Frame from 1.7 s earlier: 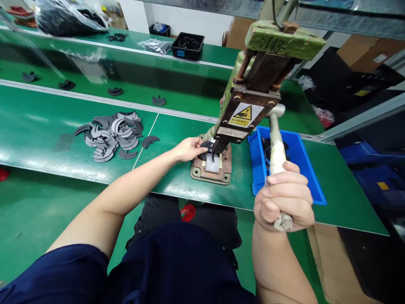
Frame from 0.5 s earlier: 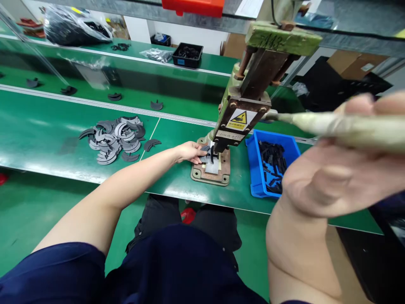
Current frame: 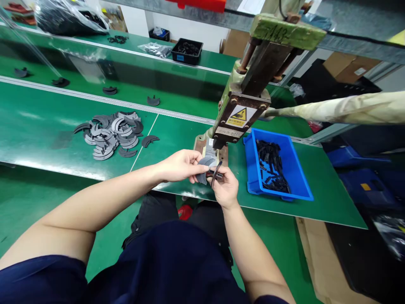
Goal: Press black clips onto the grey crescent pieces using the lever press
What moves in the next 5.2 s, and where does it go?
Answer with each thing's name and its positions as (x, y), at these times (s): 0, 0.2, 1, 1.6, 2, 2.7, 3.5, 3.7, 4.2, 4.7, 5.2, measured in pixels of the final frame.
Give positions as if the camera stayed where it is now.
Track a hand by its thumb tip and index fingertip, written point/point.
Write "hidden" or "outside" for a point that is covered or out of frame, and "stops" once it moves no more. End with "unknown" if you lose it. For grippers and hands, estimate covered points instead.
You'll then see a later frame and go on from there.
tape-wrapped press lever: (342, 110) (342, 110) (342, 110) (342, 110) (342, 110) (342, 110) (342, 110) (342, 110) (342, 110) (337, 142) (274, 153)
grey crescent piece with black clip: (205, 169) (208, 173) (211, 174) (189, 128) (185, 98) (183, 101) stops
black clip: hidden hidden hidden hidden hidden (268, 170) (216, 177) (216, 177) (208, 152) (212, 152) (211, 151)
left hand: (214, 170)/(202, 169) (219, 175)/(206, 175) (209, 173)/(196, 174) (186, 133)/(179, 134) (188, 118)/(184, 116) (188, 132)/(185, 128) (215, 182)/(220, 173) (214, 183)/(220, 174) (205, 155)/(207, 155) (206, 153)/(212, 154) (200, 151)/(204, 150)
right hand: (208, 177)/(212, 170) (209, 177)/(211, 175) (209, 182)/(208, 178) (264, 172)/(266, 164) (264, 180)/(268, 173) (267, 174)/(267, 173) (220, 181)/(228, 170) (220, 181)/(227, 170) (263, 161)/(276, 146) (354, 143)/(341, 155) (258, 189)/(256, 192)

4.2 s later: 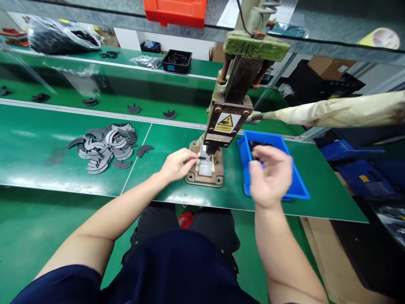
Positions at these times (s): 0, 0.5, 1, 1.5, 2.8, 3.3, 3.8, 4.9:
tape-wrapped press lever: (332, 112) (301, 147) (258, 157) stops
grey crescent piece: hidden hidden hidden hidden (193, 156) (201, 160) (201, 160) (205, 159)
grey crescent piece: (144, 149) (144, 149) (144, 149) (144, 149) (144, 149) (144, 149) (144, 149) (158, 148)
left hand: (197, 161)/(199, 161) (200, 159)/(205, 159) (193, 157)/(198, 156) (146, 152)/(144, 147) (198, 153)/(190, 157) (208, 155)/(203, 156) (208, 157)/(204, 156) (160, 150)/(158, 149)
right hand: (251, 165)/(261, 149) (315, 148)/(310, 158) (248, 193)/(246, 196) (250, 191)/(245, 191) (249, 192)/(249, 197) stops

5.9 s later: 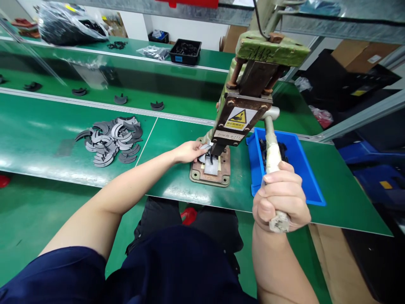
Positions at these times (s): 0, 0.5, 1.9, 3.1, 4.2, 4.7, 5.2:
tape-wrapped press lever: (273, 156) (273, 156) (350, 124) outside stops
black clip: (214, 156) (214, 156) (212, 155) (216, 188) (209, 183) (183, 100) (180, 101)
grey crescent piece: (211, 157) (211, 157) (210, 155) (213, 188) (202, 184) (183, 103) (180, 104)
grey crescent piece: (204, 150) (204, 150) (200, 153) (199, 186) (200, 181) (183, 102) (180, 104)
left hand: (209, 152)/(202, 154) (210, 153)/(202, 151) (210, 154)/(203, 155) (217, 179)/(206, 179) (204, 170)/(196, 171) (184, 112)/(183, 116) (184, 131)/(181, 133)
right hand: (260, 198)/(261, 203) (263, 200)/(262, 204) (348, 159)/(354, 118) (209, 183)/(212, 179) (211, 183)/(211, 175) (229, 197)/(227, 189) (271, 182)/(277, 171)

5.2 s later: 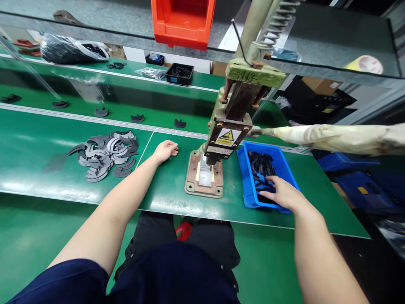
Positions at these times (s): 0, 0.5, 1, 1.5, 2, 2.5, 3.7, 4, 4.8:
tape-wrapped press lever: (332, 137) (332, 137) (332, 137) (332, 137) (332, 137) (326, 145) (258, 168) stops
black clip: hidden (256, 180) (244, 184) (203, 195) (195, 182) (203, 165) stops
grey crescent piece: hidden hidden hidden hidden hidden hidden (123, 171) (123, 173) (164, 212)
left hand: (178, 144)/(175, 146) (178, 151)/(174, 151) (196, 174)/(195, 170) (202, 203)/(204, 194) (201, 187)/(198, 181) (199, 164)/(200, 162) (195, 172)/(198, 167) (140, 170)/(139, 162) (160, 220)/(169, 209)
right hand: (259, 191)/(264, 180) (252, 184)/(254, 182) (248, 187)/(248, 180) (211, 202)/(211, 184) (225, 191)/(228, 173) (360, 159)/(350, 124) (249, 204)/(254, 210) stops

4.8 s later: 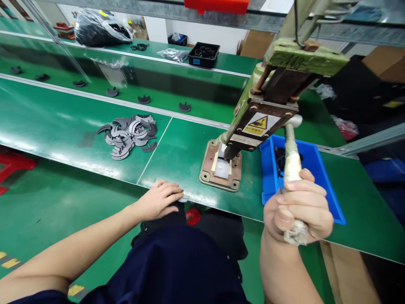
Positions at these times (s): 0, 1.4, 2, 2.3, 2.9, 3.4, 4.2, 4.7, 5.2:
tape-wrapped press lever: (293, 167) (298, 169) (295, 167) (293, 167) (295, 169) (294, 167) (295, 167) (295, 167) (388, 112)
grey crescent piece: (180, 198) (221, 162) (224, 161) stops
grey crescent piece: (150, 149) (150, 149) (150, 149) (151, 146) (182, 155) (213, 154) (216, 155) stops
left hand: (175, 204)/(184, 196) (231, 159)/(225, 157) (179, 155)/(179, 152) (151, 151)/(153, 144) (190, 155)/(178, 152) (221, 155)/(213, 154) (224, 156)/(213, 156) (223, 157)/(215, 157) (224, 156)/(215, 158)
right hand: (281, 209)/(284, 212) (285, 211)/(284, 213) (280, 209)/(283, 212) (281, 208)/(284, 212) (281, 210)/(281, 211) (282, 210)/(281, 211) (282, 209)/(284, 212) (284, 211)/(284, 213) outside

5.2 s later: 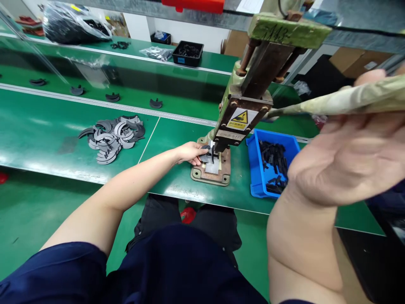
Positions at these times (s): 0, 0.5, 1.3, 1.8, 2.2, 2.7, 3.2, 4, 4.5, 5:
tape-wrapped press lever: (339, 101) (356, 111) stops
black clip: (215, 155) (218, 176) (221, 180) (217, 178) (213, 176) (187, 120) (184, 105) stops
grey crescent piece: (213, 155) (216, 175) (219, 179) (212, 176) (207, 178) (187, 122) (184, 108) stops
grey crescent piece: (205, 154) (204, 173) (207, 175) (206, 170) (205, 176) (187, 122) (184, 108) stops
black clip: hidden hidden hidden hidden hidden hidden hidden (271, 175) (263, 172) (215, 177)
left hand: (213, 152)/(204, 155) (215, 169)/(205, 174) (221, 173)/(207, 178) (212, 169)/(202, 164) (212, 171)/(202, 170) (185, 118)/(184, 122) (184, 127)/(183, 126) (189, 122)/(186, 115) (195, 149)/(193, 142) (215, 183)/(218, 177)
right hand: (380, 139)/outside (207, 177)/(211, 173) (212, 181)/(215, 178) (213, 182)/(213, 178) (213, 182)/(212, 177) (246, 193)/(246, 185) (276, 182)/(282, 174) (273, 176)/(268, 174) (272, 168)/(262, 164) (229, 174)/(219, 166)

